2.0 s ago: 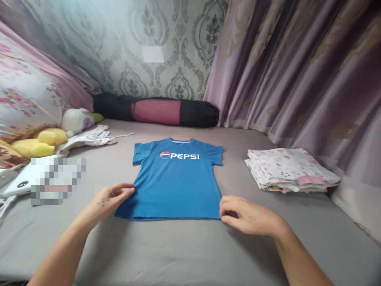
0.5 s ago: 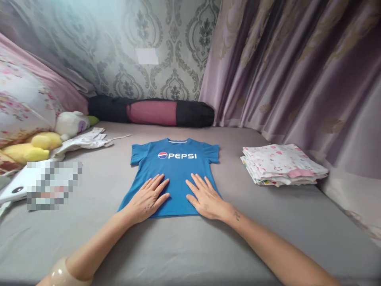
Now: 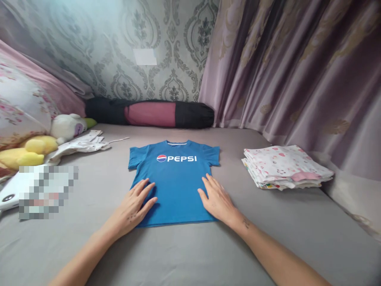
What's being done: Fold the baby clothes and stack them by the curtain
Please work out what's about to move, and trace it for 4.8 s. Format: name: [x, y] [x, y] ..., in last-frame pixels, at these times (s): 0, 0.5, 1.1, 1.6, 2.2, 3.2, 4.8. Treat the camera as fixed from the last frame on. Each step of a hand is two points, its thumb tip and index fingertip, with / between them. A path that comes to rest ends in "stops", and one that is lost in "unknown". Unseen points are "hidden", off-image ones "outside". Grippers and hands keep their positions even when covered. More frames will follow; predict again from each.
left hand: [153, 198]/[153, 184] [133, 200]/[128, 195] [171, 191]/[175, 177] [197, 160]/[195, 153] [200, 149]/[198, 144] [207, 157]/[204, 150] [206, 148]/[205, 148]
right hand: [202, 188]/[204, 177] [213, 181]/[213, 180] [195, 193]/[195, 179] [194, 196]/[195, 181] unknown

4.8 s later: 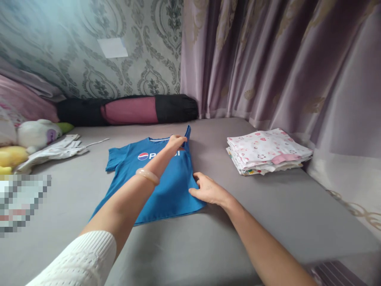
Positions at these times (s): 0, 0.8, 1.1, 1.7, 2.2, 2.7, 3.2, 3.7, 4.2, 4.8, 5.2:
left hand: [187, 141]/[186, 141] [171, 149]/[165, 141] [169, 151]/[172, 142] [169, 153]/[170, 142] [169, 153]/[169, 143] [169, 150]/[169, 142] [168, 151]/[168, 142] [169, 152]/[173, 144] [168, 153]/[172, 148] [162, 152]/[162, 146] [161, 152]/[162, 146]
right hand: [190, 190]/[189, 179] [182, 181]/[178, 183] [185, 185]/[183, 169] [176, 161]/[179, 153] [179, 141]/[182, 138] [179, 140]/[179, 136] [172, 144]/[178, 138] [184, 130]/[181, 133] [180, 131]/[180, 132] [167, 143]/[176, 138] [168, 144]/[175, 139]

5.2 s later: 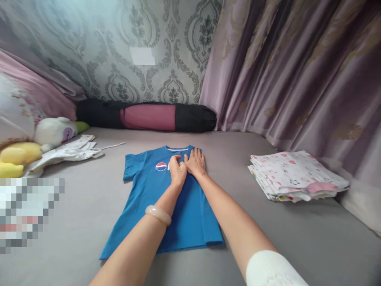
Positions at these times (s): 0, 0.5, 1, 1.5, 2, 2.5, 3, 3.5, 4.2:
left hand: [180, 164]/[181, 158] [180, 164]/[182, 158] [178, 169]/[180, 164] [165, 205]/[161, 188] [159, 214]/[157, 194] [158, 213]/[156, 196] [158, 213]/[157, 195] [157, 213]/[156, 195] [156, 213]/[153, 196]
right hand: [186, 156]/[193, 150] [195, 164]/[199, 157] [191, 171]/[196, 162] [192, 193]/[197, 178] [191, 216]/[194, 194] [187, 162]/[190, 155] [184, 154]/[190, 148] [153, 159]/[160, 151] [143, 158]/[147, 150]

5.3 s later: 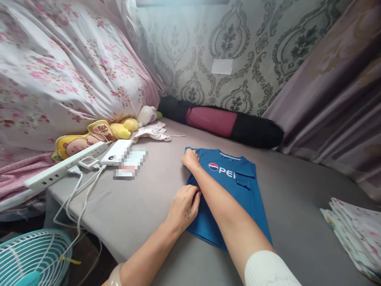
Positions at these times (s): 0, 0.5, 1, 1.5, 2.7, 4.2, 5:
blue Pepsi T-shirt: [219, 195] [219, 195] [217, 197] [221, 199] [231, 203] [230, 199] [230, 199]
left hand: [198, 193]/[202, 195] [186, 185]/[189, 188] [184, 188]/[179, 196] [191, 193]/[186, 200] [209, 204]/[210, 200] [211, 223]/[216, 201] [209, 225]/[220, 206]
right hand: [186, 161]/[185, 155] [182, 157]/[185, 154] [186, 159]/[185, 155] [205, 153]/[204, 150] [222, 170]/[220, 165] [206, 154]/[210, 151] [205, 156]/[208, 150]

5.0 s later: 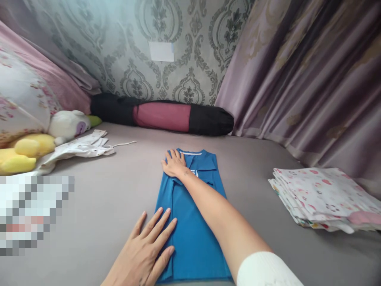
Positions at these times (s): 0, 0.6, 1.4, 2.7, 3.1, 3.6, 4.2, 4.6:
left hand: [171, 251]/[181, 222] [170, 251]/[182, 223] [168, 250]/[171, 218] [135, 223]/[143, 215] [132, 224]/[143, 216] [130, 226]/[141, 214] [141, 231]/[149, 216] [165, 252]/[171, 225]
right hand: [163, 161]/[166, 152] [162, 160]/[166, 152] [163, 164]/[168, 155] [154, 189]/[160, 173] [151, 197]/[159, 180] [141, 226]/[151, 200] [156, 228]/[162, 202] unknown

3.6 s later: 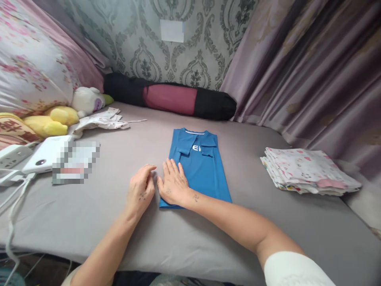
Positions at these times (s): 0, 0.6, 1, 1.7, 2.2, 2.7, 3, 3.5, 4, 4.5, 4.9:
blue Pepsi T-shirt: [195, 167] [195, 167] [195, 167] [195, 167] [197, 168] [197, 166] [197, 165] [197, 165] [198, 162] stops
left hand: [150, 175]/[157, 169] [158, 178]/[163, 171] [176, 194]/[179, 179] [181, 210]/[182, 190] [181, 206]/[183, 202] [182, 191]/[182, 191] [183, 187]/[182, 189] [183, 197]/[181, 186] [171, 183]/[169, 185] [175, 172]/[167, 181] [174, 170]/[168, 178]
right hand: [158, 177]/[163, 163] [170, 176]/[172, 164] unknown

